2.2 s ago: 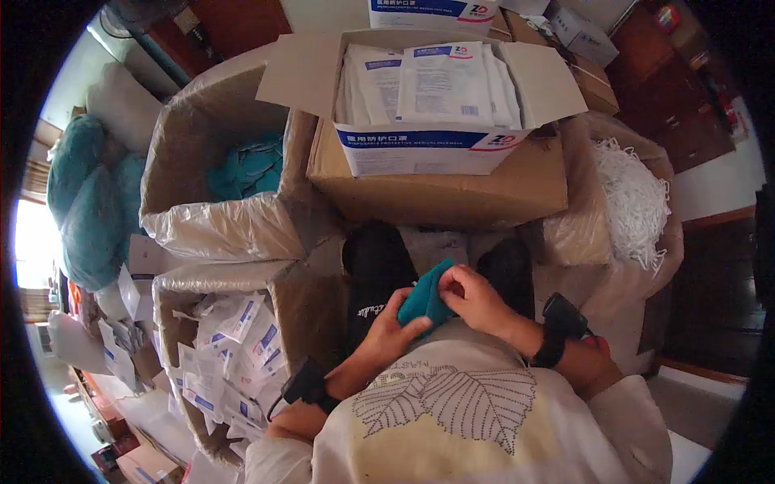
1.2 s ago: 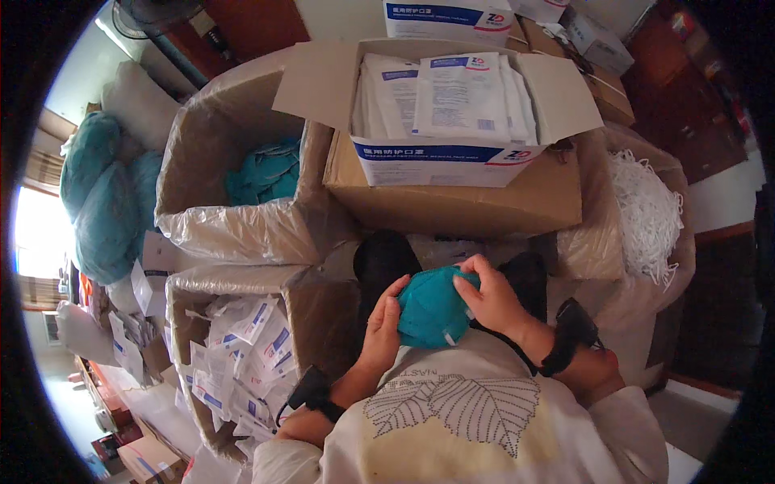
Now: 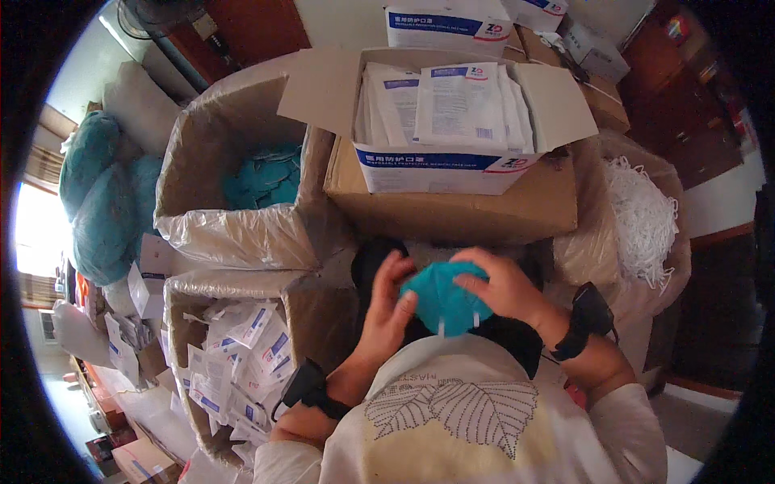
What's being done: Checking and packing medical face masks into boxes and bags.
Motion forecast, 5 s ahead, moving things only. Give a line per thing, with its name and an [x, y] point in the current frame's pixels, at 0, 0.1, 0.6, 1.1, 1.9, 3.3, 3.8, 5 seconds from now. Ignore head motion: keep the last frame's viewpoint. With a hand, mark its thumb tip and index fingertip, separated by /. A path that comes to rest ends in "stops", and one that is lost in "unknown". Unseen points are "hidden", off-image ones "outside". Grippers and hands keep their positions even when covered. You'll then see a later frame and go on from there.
stack of teal face masks: [446, 296] [446, 270] [427, 274] [449, 200] [530, 92] [403, 206] [405, 260] [426, 272]
left hand: [413, 295]/[396, 254] [388, 273]/[377, 241] [407, 262]/[373, 226] [437, 259]/[402, 169] [435, 250]/[434, 118] [447, 284]/[488, 281] [390, 233]/[410, 230] [392, 242]/[421, 233]
right hand: [459, 283]/[458, 258] [462, 258]/[465, 231] [448, 274]/[453, 238] [481, 174]/[473, 138] [574, 60]/[558, 18] [436, 200]/[419, 192] [436, 268]/[431, 244] [434, 252]/[429, 268]

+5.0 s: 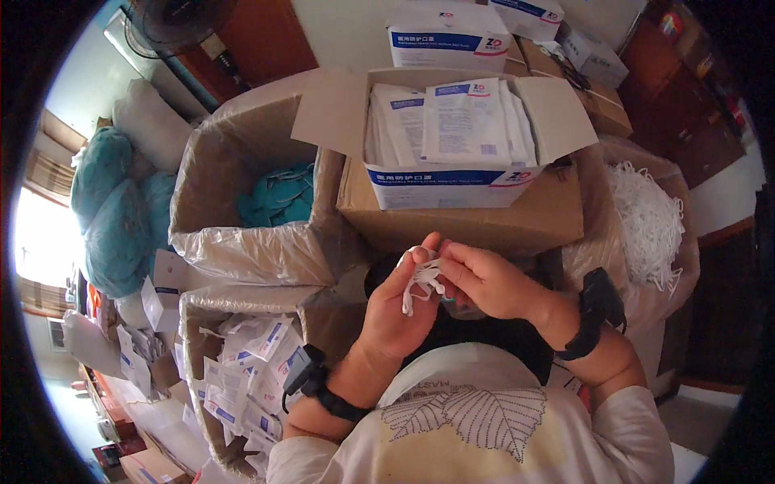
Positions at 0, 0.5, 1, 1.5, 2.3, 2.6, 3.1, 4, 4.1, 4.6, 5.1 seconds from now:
stack of teal face masks: [436, 284] [446, 247] [440, 255] [416, 265] [421, 261] [427, 261] [420, 249] [454, 288] [454, 288] [437, 248] [437, 246]
left hand: [403, 257]/[430, 248] [409, 263]/[435, 251] [412, 268]/[434, 259] [417, 264]/[426, 251] [390, 259]/[397, 264] [389, 253]/[395, 256] [376, 250]/[386, 248] [405, 265]/[429, 260] [405, 263]/[428, 257] [407, 260]/[427, 260] [404, 264]/[422, 265]
right hand: [443, 265]/[439, 280] [427, 291]/[421, 289] [438, 290]/[430, 296] [436, 291]/[439, 289] [440, 325]/[449, 324] [448, 331]/[456, 332] [451, 313]/[447, 328] [441, 269]/[441, 262] [443, 275]/[445, 262] [423, 289]/[423, 286] [426, 287]/[418, 284]

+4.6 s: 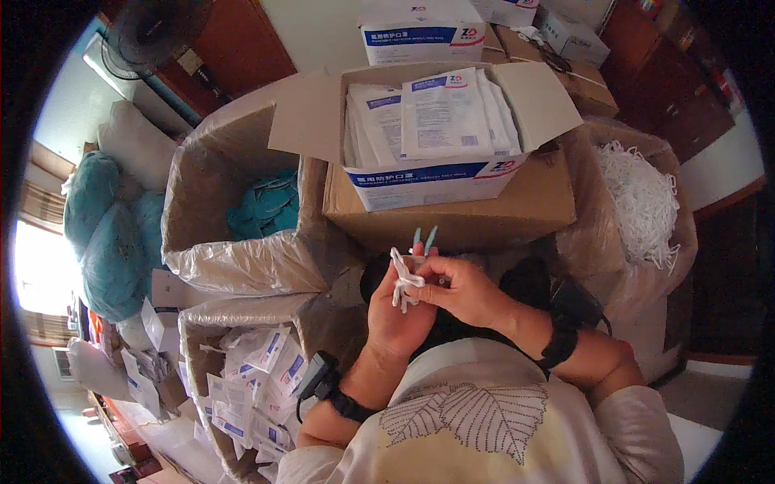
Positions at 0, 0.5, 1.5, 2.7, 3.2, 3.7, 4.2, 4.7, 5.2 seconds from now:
stack of teal face masks: [425, 246] [425, 244] [439, 254] [401, 265] [408, 249] [350, 271] [423, 250] [430, 249] [409, 276]
left hand: [395, 261]/[416, 259] [393, 265]/[411, 265] [406, 272]/[430, 266] [338, 250]/[341, 254] [348, 243]/[363, 235] [361, 250]/[385, 234] [382, 261]/[402, 250] [378, 261]/[403, 256] [359, 266]/[377, 269]
right hand: [414, 289]/[414, 286] [417, 287]/[409, 284] [427, 287]/[423, 291] [442, 323]/[440, 333] [395, 307]/[396, 314] [385, 279]/[378, 291] [400, 290]/[404, 302] [398, 285]/[407, 307] [403, 323]/[411, 337]

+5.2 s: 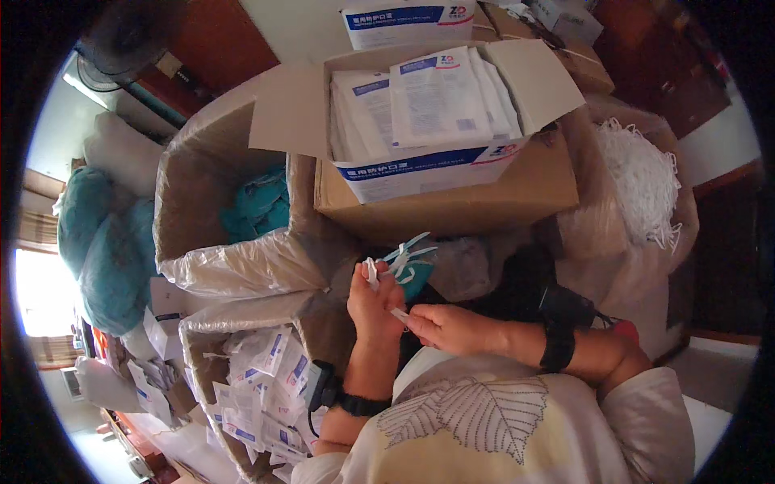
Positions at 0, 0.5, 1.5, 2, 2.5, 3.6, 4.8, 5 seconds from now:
stack of teal face masks: [409, 270] [364, 264] [406, 293] [449, 325] [446, 328] [452, 316] [433, 334] [402, 329]
bunch of white elastic mask straps: hidden hidden hidden [436, 278] [438, 285] [425, 263] [575, 317] [556, 214]
left hand: [357, 262]/[376, 264] [303, 243]/[315, 247] [305, 239]/[349, 216] [437, 304]/[426, 298] [405, 290]/[437, 292] [418, 283]/[416, 286] [406, 300]/[419, 307] [394, 281]/[423, 304]
right hand: [406, 321]/[415, 334] [446, 336]/[453, 350] [406, 295]/[399, 263] [448, 312]/[444, 294] [458, 322]/[447, 288] [447, 269]/[435, 274] [593, 320]/[595, 325] [547, 258]/[547, 253]

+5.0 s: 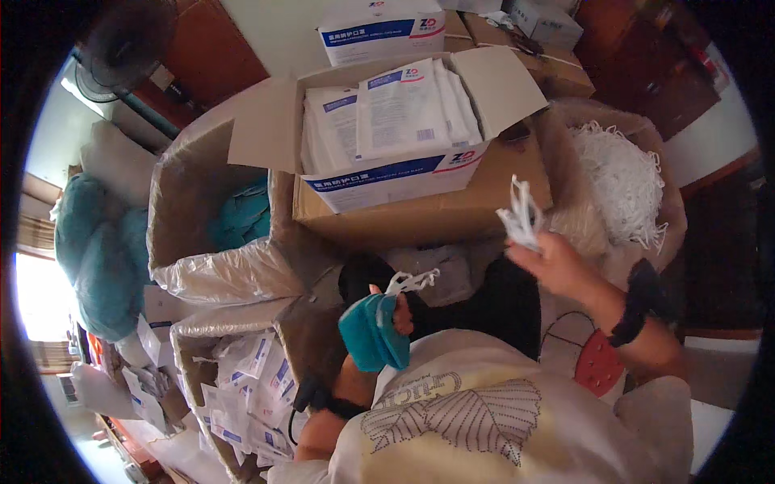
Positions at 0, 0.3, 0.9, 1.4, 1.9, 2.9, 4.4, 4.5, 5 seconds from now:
stack of teal face masks: [374, 333] [373, 355] [405, 342] [421, 347] [419, 339] [405, 335] hidden hidden hidden
bunch of white elastic mask straps: [522, 218] [382, 305] [400, 297] [432, 302] [415, 295] [658, 219] hidden hidden hidden
left hand: [367, 286]/[394, 309] [379, 297]/[423, 313] [393, 305]/[390, 292] [407, 313]/[399, 316] [394, 308]/[387, 307] [372, 324]/[392, 327] [391, 158]/[370, 134] [396, 158]/[372, 136] [404, 156]/[388, 141]
right hand: [512, 262]/[514, 256] [411, 335]/[395, 301] [409, 329]/[413, 314] [455, 314]/[454, 301] [419, 310]/[421, 291] [617, 243]/[603, 232] [445, 116]/[464, 110] [445, 119]/[463, 113] [441, 88]/[444, 85]

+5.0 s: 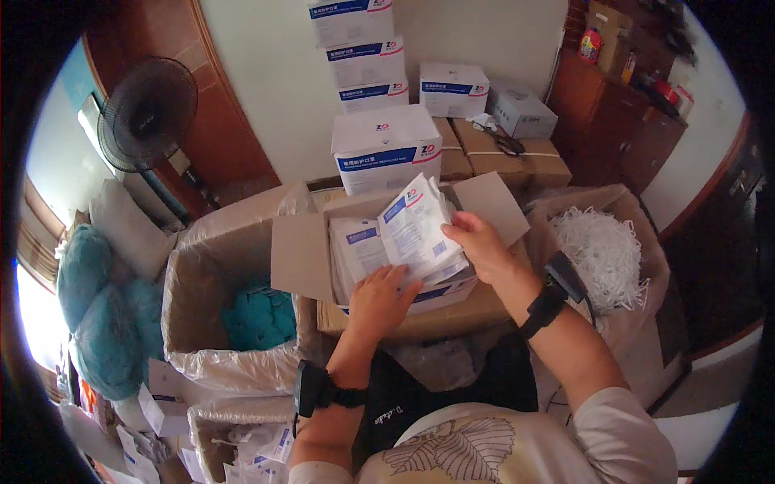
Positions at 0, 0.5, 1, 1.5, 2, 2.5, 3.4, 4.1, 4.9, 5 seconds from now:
stack of white sealed mask packets: [418, 230] [417, 206] [392, 340] [391, 378] [411, 415] [400, 413] [411, 434] [405, 424] [416, 417] [417, 417]
left hand: [418, 285]/[403, 270] [371, 249]/[374, 239] [366, 355]/[370, 333] [336, 398]/[323, 378] [390, 405]/[388, 402] [379, 399]/[377, 398] [408, 411]/[413, 412] [395, 408]/[394, 405] [400, 394]/[397, 395] [402, 393]/[399, 393]
right hand: [444, 223]/[445, 216] [467, 211]/[461, 201] [455, 340]/[450, 324] [428, 371]/[430, 364] [417, 396]/[419, 384] [394, 401]/[405, 390] [422, 418]/[420, 413] [409, 407]/[421, 393] stops

